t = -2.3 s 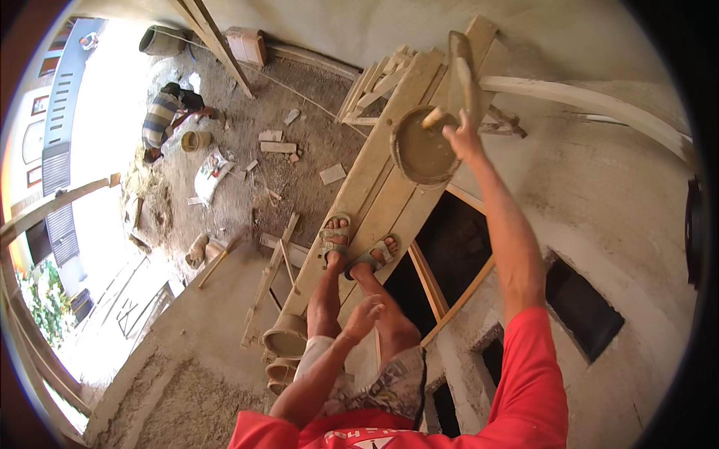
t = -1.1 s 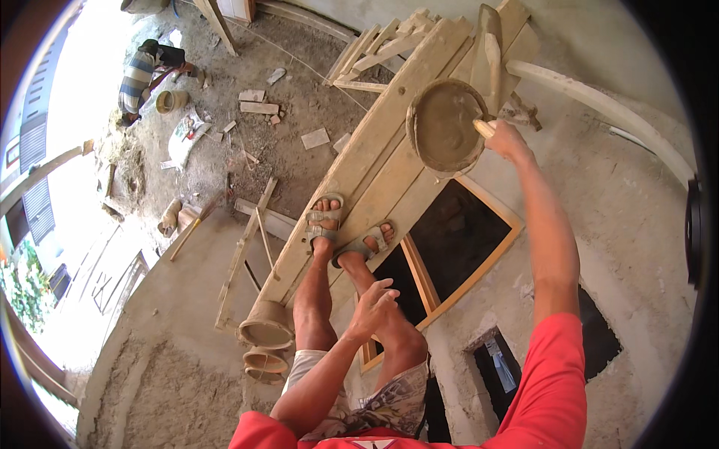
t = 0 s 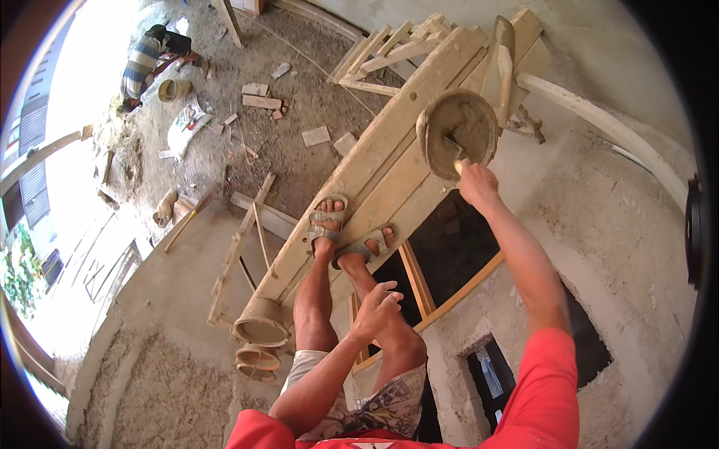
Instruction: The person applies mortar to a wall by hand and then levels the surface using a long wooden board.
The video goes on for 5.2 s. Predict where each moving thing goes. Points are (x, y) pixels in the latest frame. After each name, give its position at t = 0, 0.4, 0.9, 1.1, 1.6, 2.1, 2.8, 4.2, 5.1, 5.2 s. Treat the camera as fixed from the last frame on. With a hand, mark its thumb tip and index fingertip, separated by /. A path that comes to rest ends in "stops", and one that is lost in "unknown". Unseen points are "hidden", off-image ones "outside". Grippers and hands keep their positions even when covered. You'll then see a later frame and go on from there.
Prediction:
trowel with wooden handle: (458, 153) (506, 132) (471, 127) (466, 132) (483, 132) (455, 126) (458, 140) (472, 149) (464, 157) (464, 155)
left hand: (396, 295)/(395, 285) (394, 294)/(393, 285) (397, 292)/(396, 284) (395, 294)/(393, 286) (396, 290)/(397, 281) (396, 271)/(396, 265) (409, 270)/(408, 257) (394, 289)/(393, 280) stops
right hand: (471, 177)/(472, 168) (528, 160)/(523, 152) (484, 149)/(483, 147) (480, 161)/(480, 155) (508, 155)/(508, 152) (461, 140)/(465, 139) (464, 158)/(470, 154) (475, 157)/(476, 164) (477, 183)/(478, 172) (476, 179)/(477, 170)

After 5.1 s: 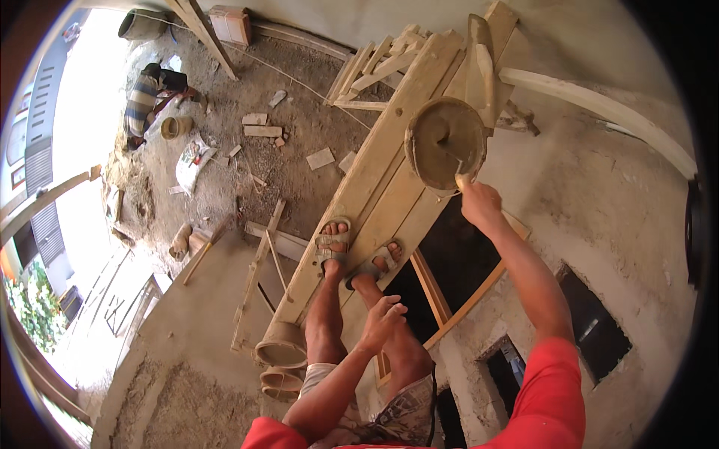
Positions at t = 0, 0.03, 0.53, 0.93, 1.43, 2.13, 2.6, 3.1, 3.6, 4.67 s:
trowel with wooden handle: (458, 166) (459, 165) (457, 169) (497, 136) (445, 131) (463, 153) (515, 165) (482, 332) (436, 384) (413, 241)
bucket of mortar: (446, 145) (446, 145) (446, 145) (446, 145) (446, 145) (453, 146) (453, 148) (439, 220) (405, 254) (397, 250)
left hand: (397, 305)/(400, 299) (400, 305)/(402, 299) (400, 304)/(400, 298) (399, 308)/(400, 302) (424, 222)/(416, 217) (464, 195)/(461, 192) (473, 167)/(470, 164) (442, 228)/(442, 226) (413, 272)/(410, 270) (378, 304)/(386, 295)
right hand: (475, 190)/(474, 179) (473, 187)/(473, 177) (472, 194)/(471, 184) (513, 155)/(507, 146) (466, 154)/(462, 140) (473, 181)/(475, 171) (521, 208)/(517, 192) (466, 377)/(469, 354) (422, 417)/(420, 401) (413, 267)/(414, 253)

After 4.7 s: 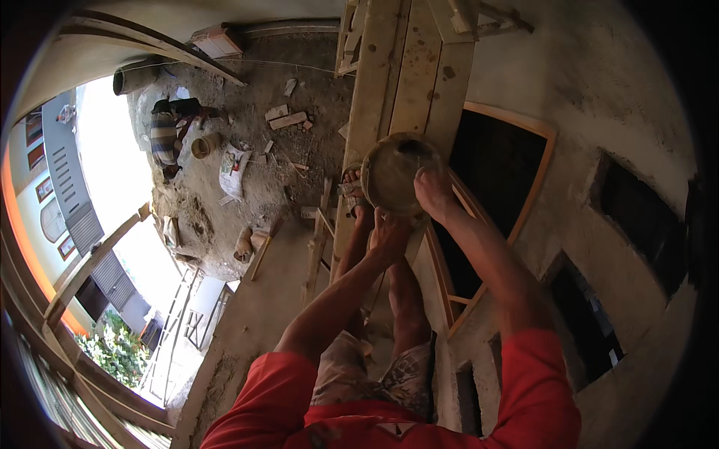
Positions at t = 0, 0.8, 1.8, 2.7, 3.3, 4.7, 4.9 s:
trowel with wooden handle: (418, 161) (419, 182) (407, 179) (413, 185) (406, 186) (424, 188) (419, 196)
bucket of mortar: (404, 174) (397, 177) (390, 179) (387, 181) (393, 180) stops
left hand: (401, 235)/(408, 224) (405, 234)/(414, 217) (398, 240)/(400, 229) (396, 239)/(396, 232) (400, 240)/(401, 231) (401, 241)/(403, 229) (394, 243)/(397, 231)
right hand: (427, 186)/(424, 172) (430, 198)/(428, 189) (425, 201)/(421, 187) (438, 202)/(428, 181) (427, 210)/(426, 195) (430, 190)/(435, 197) (420, 197)/(423, 202)

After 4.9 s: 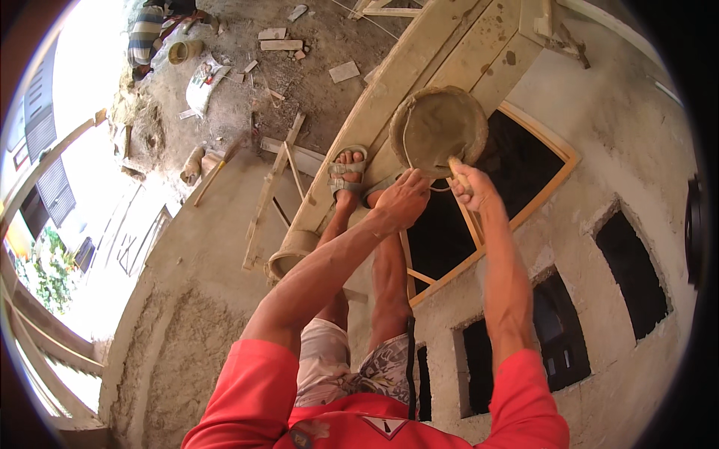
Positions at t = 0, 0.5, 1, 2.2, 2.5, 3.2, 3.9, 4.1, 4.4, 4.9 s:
trowel with wooden handle: (454, 163) (459, 166) (461, 149) (496, 168) (447, 163) (440, 147) (451, 158) (444, 153) (441, 168) (437, 125)
left hand: (416, 205)/(423, 192) (415, 203)/(422, 193) (433, 199)/(437, 190) (427, 157)/(431, 130) (393, 269)/(394, 243) (404, 272)/(404, 252) (412, 270)/(412, 252) (412, 270)/(410, 252) (415, 269)/(413, 250) (414, 264)/(411, 244)
right hand: (455, 163)/(455, 170) (460, 187)/(457, 174) (469, 175)/(467, 165) (501, 195)/(504, 190) (446, 172)/(446, 177) (446, 167)/(438, 161) (447, 182)/(450, 172) (437, 175)/(438, 171) (452, 187)/(449, 175) (449, 146)/(451, 143)

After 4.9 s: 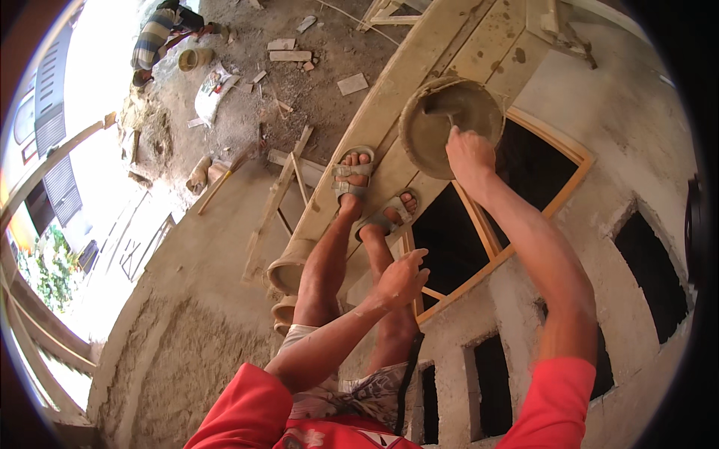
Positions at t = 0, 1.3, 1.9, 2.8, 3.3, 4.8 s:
trowel with wooden handle: (452, 120) (484, 130) (471, 161) (467, 155) (465, 157) (501, 133)
right hand: (465, 143)/(468, 140) (491, 153)/(492, 153) (467, 177)/(465, 168) (473, 196)/(475, 170) (447, 185)/(450, 179) (490, 159)/(488, 160)

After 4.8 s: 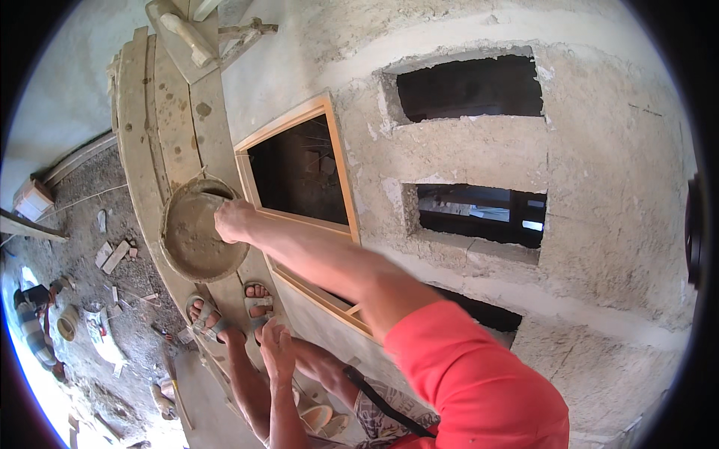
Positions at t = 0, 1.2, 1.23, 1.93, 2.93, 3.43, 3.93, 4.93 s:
trowel with wooden handle: (218, 202) (207, 244) (208, 247) (201, 211) (216, 254) (231, 245) (222, 249) (207, 241)
right hand: (232, 227)/(234, 227) (235, 266)/(227, 253) (236, 266)/(229, 255) (216, 231)/(219, 229) (225, 268)/(219, 262) (260, 263)/(241, 243) (245, 262)/(237, 255) (237, 247)/(231, 244)

